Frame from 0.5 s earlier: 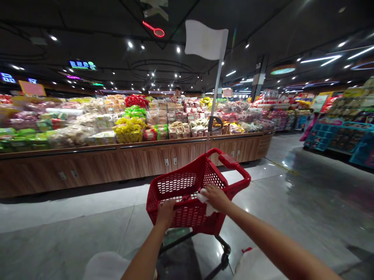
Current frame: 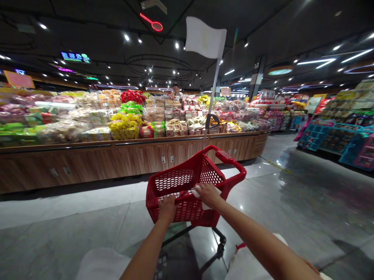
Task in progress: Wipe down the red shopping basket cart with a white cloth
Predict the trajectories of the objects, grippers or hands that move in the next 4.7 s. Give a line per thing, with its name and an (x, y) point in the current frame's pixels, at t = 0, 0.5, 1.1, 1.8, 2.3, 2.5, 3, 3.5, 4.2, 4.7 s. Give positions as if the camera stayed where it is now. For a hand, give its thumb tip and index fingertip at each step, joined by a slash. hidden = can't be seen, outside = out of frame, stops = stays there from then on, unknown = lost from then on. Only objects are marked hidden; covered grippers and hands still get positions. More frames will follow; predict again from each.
red shopping cart with flag: (190, 188) (190, 193) (190, 192) (189, 190) (188, 189) (184, 187) (184, 187) (186, 181) stops
white cloth: (200, 195) (217, 195) (190, 199) (227, 182) (194, 193) (199, 190) (185, 203) (192, 206) (201, 205) (204, 202)
left hand: (174, 205)/(175, 198) (171, 207)/(172, 200) (169, 205)/(172, 200) (172, 204)/(173, 197) (171, 205)/(171, 198) (178, 206)/(177, 196) (161, 218)/(168, 205) (172, 215)/(175, 197) (179, 220)/(180, 198) (180, 223)/(182, 199)
right hand: (198, 193)/(194, 190) (215, 189)/(210, 187) (176, 205)/(176, 197) (226, 185)/(219, 179) (191, 197)/(185, 193) (196, 190)/(190, 187) (180, 213)/(175, 209) (194, 211)/(189, 202) (201, 206)/(195, 200) (204, 204)/(199, 199)

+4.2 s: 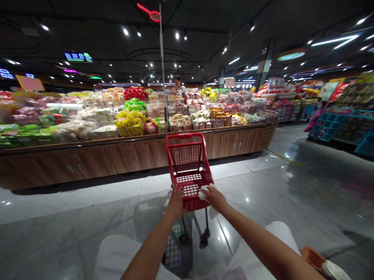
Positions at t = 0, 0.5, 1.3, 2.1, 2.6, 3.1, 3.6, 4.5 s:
red shopping cart with flag: (189, 175) (189, 174) (188, 175) (192, 175) (196, 174) (198, 173) (199, 176) (197, 184)
white cloth: (206, 195) (209, 193) (208, 194) (204, 200) (215, 201) (217, 200) (199, 190) (193, 194)
left hand: (185, 209)/(186, 189) (187, 212)/(188, 190) (181, 213)/(184, 189) (196, 219)/(193, 191) (185, 200)/(193, 183) (189, 183)/(193, 173) (188, 192)/(194, 181) (176, 180)/(175, 182)
right hand: (206, 196)/(200, 191) (209, 195)/(204, 190) (210, 195)/(204, 191) (204, 201)/(197, 195) (214, 202)/(208, 196) (220, 199)/(213, 189) (200, 186)/(195, 180) (189, 189)/(185, 185)

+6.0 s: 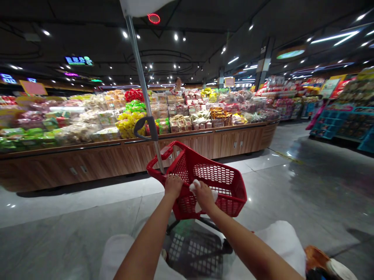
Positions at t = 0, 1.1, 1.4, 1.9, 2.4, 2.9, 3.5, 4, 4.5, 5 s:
red shopping cart with flag: (200, 184) (200, 184) (204, 185) (206, 183) (205, 182) (208, 180) (208, 174) (207, 173) stops
white cloth: (200, 194) (195, 190) (218, 192) (187, 186) (180, 185) (190, 185) (223, 185) (215, 177) (218, 181) (215, 164)
left hand: (184, 180)/(181, 181) (185, 182)/(184, 180) (166, 179)/(172, 171) (169, 171)/(173, 171) (174, 171)/(176, 170) (180, 171)/(180, 166) (194, 164)/(195, 157) (188, 166)/(188, 162) (188, 167)/(187, 163) (190, 167)/(189, 165)
right hand: (196, 190)/(194, 183) (193, 186)/(191, 181) (215, 189)/(212, 183) (184, 185)/(179, 174) (182, 182)/(179, 170) (193, 184)/(188, 173) (226, 180)/(221, 168) (210, 172)/(203, 164) (212, 178)/(206, 171) (211, 164)/(204, 161)

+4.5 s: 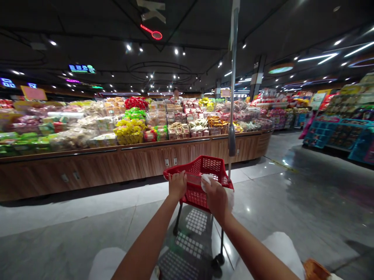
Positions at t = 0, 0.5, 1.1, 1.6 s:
white cloth: (214, 189) (211, 172) (213, 172) (195, 173)
right hand: (208, 186)/(202, 179) (207, 172)/(201, 169) (212, 172)/(207, 167) (192, 174)/(188, 170)

